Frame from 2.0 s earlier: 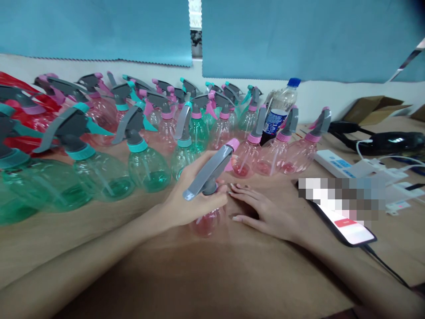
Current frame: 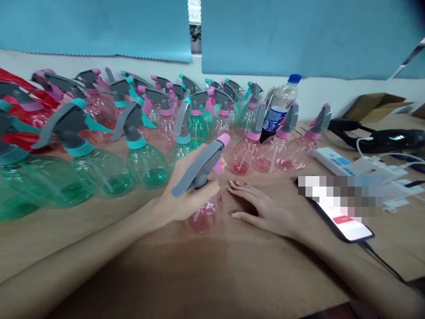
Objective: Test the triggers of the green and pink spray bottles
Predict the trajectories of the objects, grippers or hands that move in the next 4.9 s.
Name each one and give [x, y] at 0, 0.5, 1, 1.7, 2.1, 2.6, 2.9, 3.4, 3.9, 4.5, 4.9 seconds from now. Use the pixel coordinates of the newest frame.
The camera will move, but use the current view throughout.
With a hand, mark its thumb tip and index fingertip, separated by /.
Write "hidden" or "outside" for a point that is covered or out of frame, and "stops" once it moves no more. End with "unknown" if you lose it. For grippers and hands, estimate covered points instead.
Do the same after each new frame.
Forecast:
pink spray bottle with gray head: [204, 193] [205, 193] [207, 194] [212, 199] [224, 164] [219, 150] [220, 148] stops
pink spray bottle with gray head: [250, 144] [250, 144] [250, 144] [250, 144] [250, 144] [250, 144] [250, 144] [250, 144] [250, 144] [250, 143] [257, 156]
right hand: [235, 218]/[228, 190] [236, 217]/[228, 190] [238, 212]/[231, 189] [205, 230]/[216, 185] [215, 184]/[226, 162] [213, 162]/[223, 145] [212, 160]/[223, 143] [258, 156]/[260, 149] [256, 160]/[262, 144] [239, 154]/[253, 136] [247, 168]/[259, 150]

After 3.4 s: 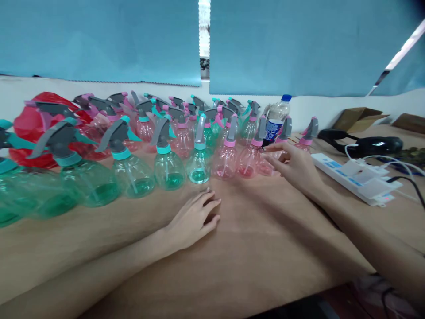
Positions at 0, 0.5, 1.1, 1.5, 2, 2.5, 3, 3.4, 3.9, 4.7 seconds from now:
pink spray bottle with gray head: [253, 152] [253, 152] [255, 148] [262, 158] [266, 186] [209, 197] [195, 192] stops
left hand: [218, 217]/[221, 203] [244, 205]/[251, 199] [249, 198]/[256, 195] [249, 193]/[253, 190] [267, 198]/[255, 166] [225, 187]/[219, 160] [207, 183]/[211, 171] [208, 186]/[213, 181] [209, 185]/[216, 180] [211, 187]/[213, 156]
right hand: [263, 157]/[264, 152] [262, 162]/[265, 148] [246, 157]/[257, 143] [254, 168]/[263, 154] [256, 204]/[265, 181] [198, 238]/[211, 196] [232, 199]/[229, 194] [231, 202]/[227, 196] stops

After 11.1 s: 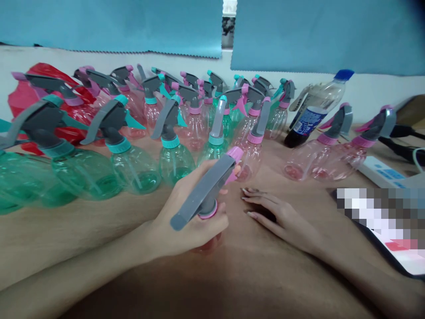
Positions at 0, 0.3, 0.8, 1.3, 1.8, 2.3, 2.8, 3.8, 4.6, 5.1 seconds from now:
left hand: [219, 207]/[235, 166] [219, 204]/[235, 172] [219, 206]/[230, 193] [220, 206]/[229, 200] [219, 207]/[231, 186] [216, 207]/[224, 189] [219, 206]/[233, 166] [221, 205]/[232, 168] [222, 206]/[234, 178] [218, 206]/[230, 182]

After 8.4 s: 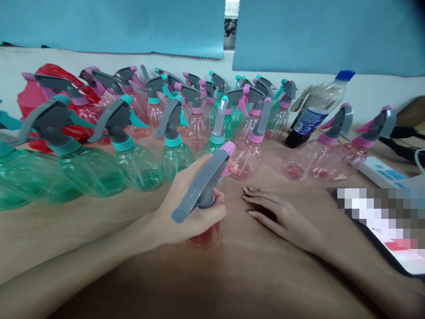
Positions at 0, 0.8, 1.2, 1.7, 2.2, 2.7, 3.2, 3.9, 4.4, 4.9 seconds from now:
pink spray bottle with gray head: [205, 206] [204, 208] [209, 205] [278, 201] [315, 180] [287, 151] [284, 144] stops
pink spray bottle with gray head: [319, 149] [319, 149] [319, 149] [319, 149] [319, 149] [319, 149] [319, 149] [318, 143] [334, 165] [317, 205]
right hand: [254, 214]/[242, 199] [254, 214]/[242, 198] [253, 216]/[242, 195] [283, 256]/[283, 196] [297, 203]/[306, 180] [276, 166]/[293, 144] [275, 158]/[291, 135] [312, 148]/[324, 136] [325, 170]/[338, 159] [290, 231]/[301, 197]

